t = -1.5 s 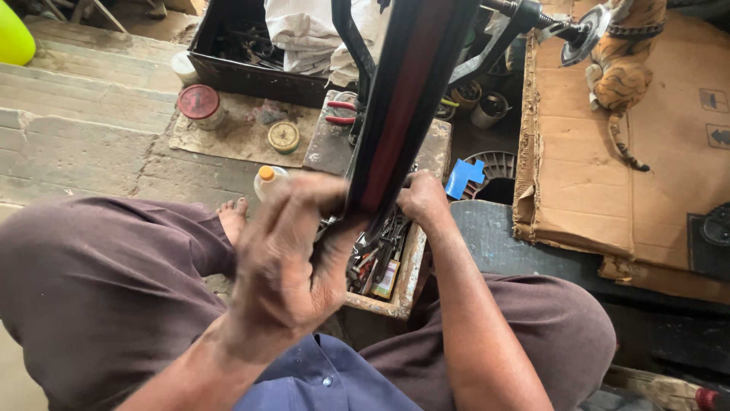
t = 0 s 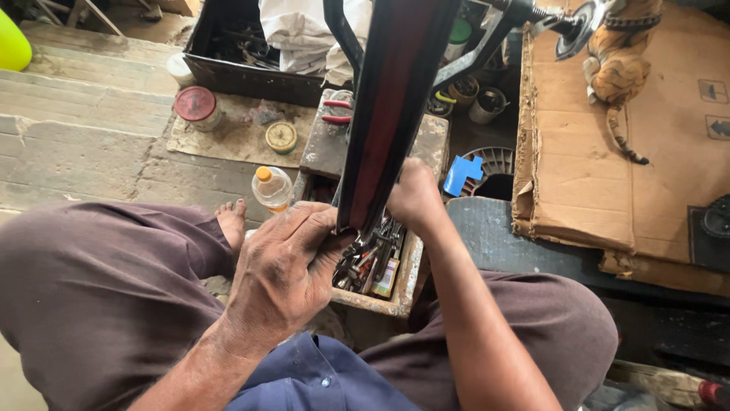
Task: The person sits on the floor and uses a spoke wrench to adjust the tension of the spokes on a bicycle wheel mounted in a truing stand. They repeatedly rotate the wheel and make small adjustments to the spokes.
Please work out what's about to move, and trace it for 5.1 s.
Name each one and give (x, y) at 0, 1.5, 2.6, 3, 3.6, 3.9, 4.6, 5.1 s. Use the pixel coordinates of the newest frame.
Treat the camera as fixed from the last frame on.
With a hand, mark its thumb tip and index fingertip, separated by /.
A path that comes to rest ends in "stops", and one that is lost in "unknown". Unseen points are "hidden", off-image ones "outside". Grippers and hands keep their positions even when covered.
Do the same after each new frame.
bicycle wheel with black rim and red rim tape: (390, 108) (383, 55) (355, 73) (355, 80) (375, 84) (374, 90) (365, 86) (362, 87)
left hand: (348, 240)/(346, 215) (348, 232)/(345, 213) (340, 245)/(341, 231) (339, 245)/(348, 233) (344, 195)/(343, 169) (343, 237)/(345, 217) (342, 242)/(346, 228) (340, 245)/(345, 226)
right hand: (372, 183)/(372, 180) (368, 194)/(365, 179) (378, 173)/(374, 159) (363, 189)/(372, 175) (366, 205)/(348, 202) (364, 190)/(354, 194) (370, 184)/(364, 172) (361, 174)/(357, 170)

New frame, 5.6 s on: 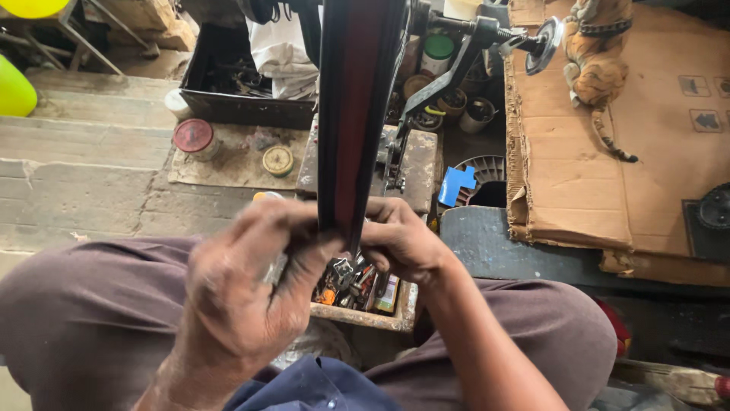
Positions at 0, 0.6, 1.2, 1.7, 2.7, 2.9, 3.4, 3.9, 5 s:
bicycle wheel with black rim and red rim tape: (355, 120) (342, 120) (353, 83) (368, 61) (365, 47) (365, 67) (365, 67) (365, 67) (368, 105)
left hand: (331, 243)/(327, 224) (331, 269)/(333, 251) (334, 263)/(337, 244) (357, 140)/(324, 128) (329, 289)/(322, 258) (328, 287)/(324, 260) (331, 286)/(325, 262) (333, 284)/(324, 266) (334, 274)/(323, 248)
right hand: (348, 227)/(335, 219) (371, 192)/(366, 175) (340, 211)/(349, 193) (359, 209)/(358, 203) (370, 202)/(389, 201) (371, 200)/(388, 203) (368, 200)/(385, 206) (371, 198)/(389, 201) (374, 202)/(386, 205)

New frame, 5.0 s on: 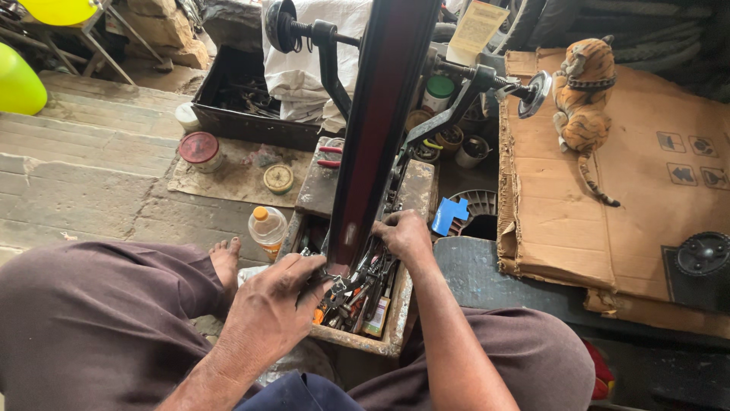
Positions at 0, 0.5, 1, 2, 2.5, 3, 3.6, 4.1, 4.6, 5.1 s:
bicycle wheel with black rim and red rim tape: (375, 131) (372, 133) (372, 119) (328, 124) (342, 124) (363, 110) (352, 97) (350, 87) (383, 87) (367, 108)
small metal spoke wrench: hidden hidden hidden (354, 220) (364, 212) (374, 203) (371, 187) (361, 193) stops
left hand: (329, 288)/(319, 262) (338, 281)/(339, 256) (334, 280)/(337, 254) (343, 212)/(348, 201) (349, 232)/(355, 228) (362, 246)/(357, 231) (368, 250)/(355, 224) (366, 242)/(358, 203) (359, 235)/(355, 236) (350, 247)/(347, 244)
right hand: (370, 225)/(381, 229) (368, 225)/(378, 233) (367, 224)/(380, 231) (357, 221)/(354, 211) (357, 225)/(349, 216) (381, 193)/(379, 191) (381, 177)/(368, 181) (364, 188)/(357, 191) (369, 196)/(364, 194) (366, 196)/(361, 200)

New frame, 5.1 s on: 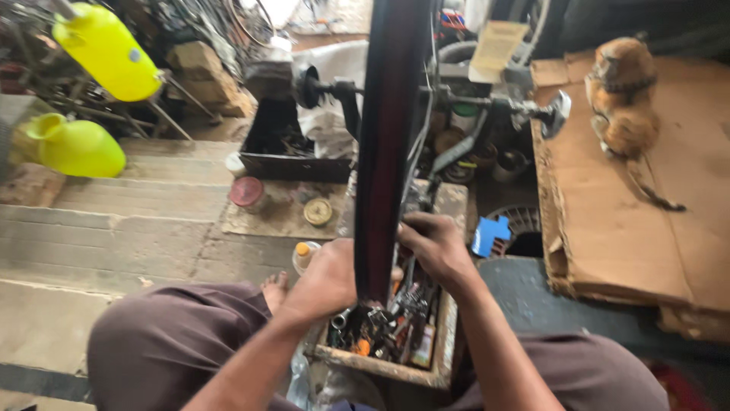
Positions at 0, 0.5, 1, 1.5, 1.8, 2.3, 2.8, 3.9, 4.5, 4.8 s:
bicycle wheel with black rim and red rim tape: (389, 148) (348, 158) (341, 137) (346, 119) (362, 114) (342, 143) (337, 140) (337, 122) (341, 129) (343, 128)
small metal spoke wrench: (389, 228) (386, 230) (383, 228) (395, 229) (409, 206) (378, 231) (381, 230) (376, 224) (384, 229) (388, 245)
left hand: (386, 281)/(383, 277) (359, 257)/(364, 238) (369, 276)/(361, 254) (369, 259)/(382, 255) (365, 269)/(391, 249) (358, 283)/(367, 250) (352, 268)/(370, 249) (361, 271)/(373, 268) (385, 280)/(364, 266) (379, 250)/(363, 238)
right hand: (398, 228)/(394, 232) (390, 230)/(389, 230) (386, 231)/(386, 233) (408, 216)/(394, 224) (424, 205)/(408, 201) (380, 231)/(385, 207) (381, 232)/(384, 209) (380, 224)/(385, 211) (387, 230)/(395, 224) (389, 245)/(391, 254)

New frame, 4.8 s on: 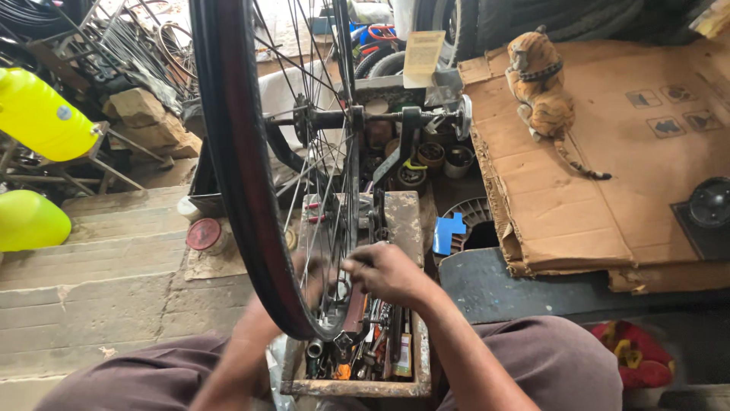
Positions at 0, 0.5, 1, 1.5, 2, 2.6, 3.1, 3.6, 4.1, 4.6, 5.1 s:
bicycle wheel with black rim and red rim tape: (271, 160) (277, 163) (286, 156) (324, 196) (324, 196) (332, 200) (332, 201) (334, 205) (336, 206) (324, 213) (321, 203)
small metal spoke wrench: (343, 265) (337, 272) (389, 224) hidden hidden hidden hidden hidden hidden hidden hidden
left hand: (334, 272)/(319, 263) (247, 13)/(265, 34) (279, 263)/(306, 269) (308, 341)/(297, 339) (323, 341)/(309, 340) (333, 339)/(326, 313) (334, 340)/(326, 317) (334, 340)/(328, 315) (334, 340)/(326, 310) (324, 335)/(319, 315) (339, 256)/(261, 191)
right hand: (344, 265)/(349, 273) (347, 276)/(346, 271) (391, 228)/(387, 208) (376, 262)/(387, 262) (380, 268)/(386, 266) (380, 269)/(385, 266) (382, 270)/(386, 266) (382, 269)/(386, 267) (378, 269)/(386, 267) (379, 268)/(384, 269) (384, 239)/(377, 236)

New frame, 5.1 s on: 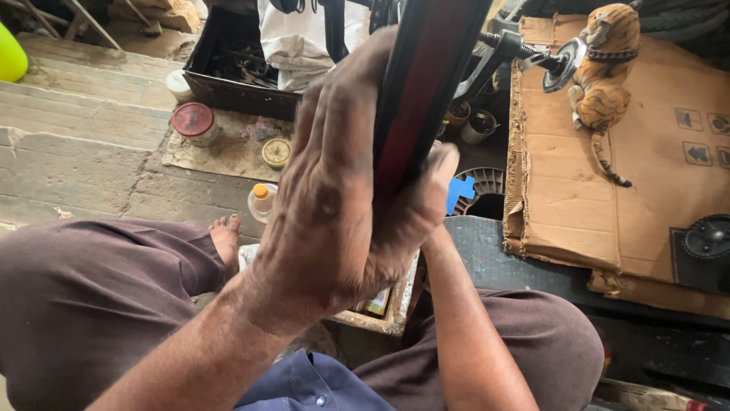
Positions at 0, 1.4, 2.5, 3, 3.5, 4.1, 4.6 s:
bicycle wheel with black rim and red rim tape: (413, 103) (430, 67) (386, 54) (377, 75) (394, 66) (390, 79) (372, 92)
small metal spoke wrench: hidden hidden (354, 192) (349, 221) (359, 202) (351, 208) (351, 207)
left hand: (442, 167)/(390, 47) (475, 109)/outside outside outside outside outside outside
right hand: (398, 180)/(390, 175) (402, 182)/(389, 176) (363, 188)/(345, 193) (337, 224)/(331, 212) (367, 185)/(350, 189) (346, 203)/(344, 208) (359, 207)/(355, 196)

